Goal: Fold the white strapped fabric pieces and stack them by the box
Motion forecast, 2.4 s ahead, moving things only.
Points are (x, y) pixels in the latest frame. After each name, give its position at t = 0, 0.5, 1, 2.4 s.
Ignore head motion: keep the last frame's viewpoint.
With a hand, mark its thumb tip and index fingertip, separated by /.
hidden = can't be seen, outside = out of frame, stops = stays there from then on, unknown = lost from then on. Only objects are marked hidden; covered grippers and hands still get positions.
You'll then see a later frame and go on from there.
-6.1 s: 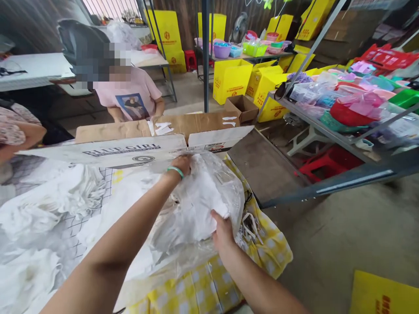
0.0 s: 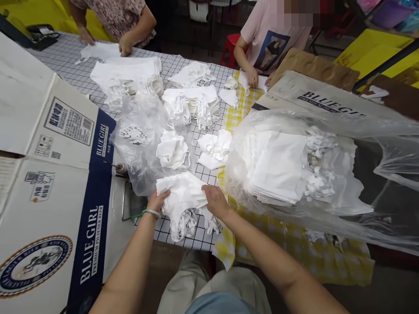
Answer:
stack of white strapped tops: (183, 199) (172, 214) (417, 260) (365, 189)
right hand: (209, 197)/(202, 188) (219, 220)/(222, 199) unknown

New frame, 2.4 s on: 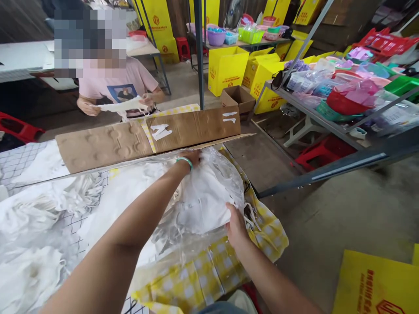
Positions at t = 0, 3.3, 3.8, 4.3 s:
stack of white strapped tops: (209, 194) (191, 213) (178, 214) outside
large clear plastic bag: (174, 214) (159, 219) (202, 187) (212, 179)
left hand: (201, 159)/(198, 156) (200, 182)/(200, 179) (182, 192)/(176, 176) outside
right hand: (228, 204)/(223, 203) (200, 171)/(212, 180) unknown

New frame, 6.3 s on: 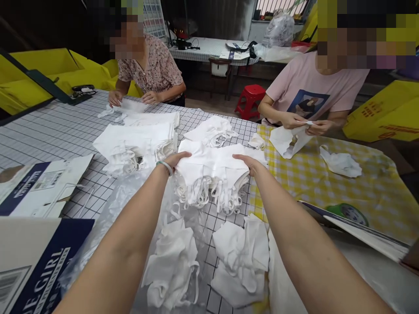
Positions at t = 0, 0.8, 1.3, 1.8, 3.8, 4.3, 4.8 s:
stack of white strapped tops: (213, 173) hidden outside outside outside stops

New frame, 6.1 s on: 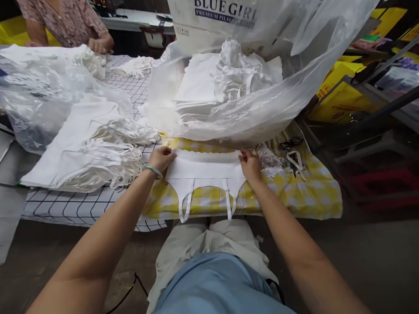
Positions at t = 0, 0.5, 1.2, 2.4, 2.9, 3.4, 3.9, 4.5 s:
single white strapped top: hidden hidden hidden (81, 126) (64, 74) (219, 180) (207, 172) (207, 174)
left hand: (177, 155)/(173, 154) (181, 156)/(186, 150) (208, 170)/(213, 160) (41, 136)/(10, 118) outside (142, 168)/(142, 171) (181, 160)/(176, 161) (187, 163)/(182, 151)
right hand: (240, 156)/(240, 151) (235, 220)/(233, 219) (199, 198)/(196, 199) (49, 94)/(52, 93) unknown

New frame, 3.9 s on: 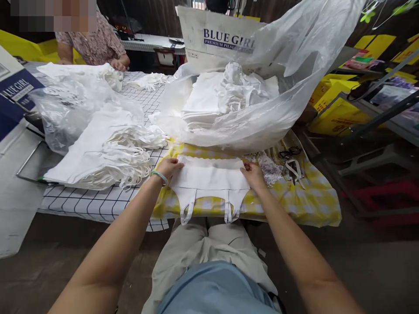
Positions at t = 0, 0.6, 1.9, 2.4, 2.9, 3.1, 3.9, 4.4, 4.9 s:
single white strapped top: hidden hidden (92, 145) (92, 145) (92, 145) (92, 145) (87, 148) (85, 142) (79, 152)
left hand: (185, 164)/(181, 166) (191, 168)/(187, 156) (44, 180)/(47, 172) (37, 169)/(48, 170) (36, 172)/(49, 171) (39, 173)/(51, 171) (57, 180)/(56, 167) (34, 160)/(46, 162) (31, 137)/(35, 137)
right hand: (241, 168)/(241, 165) (234, 171)/(237, 161) (88, 154)/(86, 153) (100, 152)/(102, 150) (91, 135)/(96, 130) (103, 137)/(106, 135) (52, 120)/(55, 122) (30, 113)/(44, 118) (44, 139)/(43, 129)

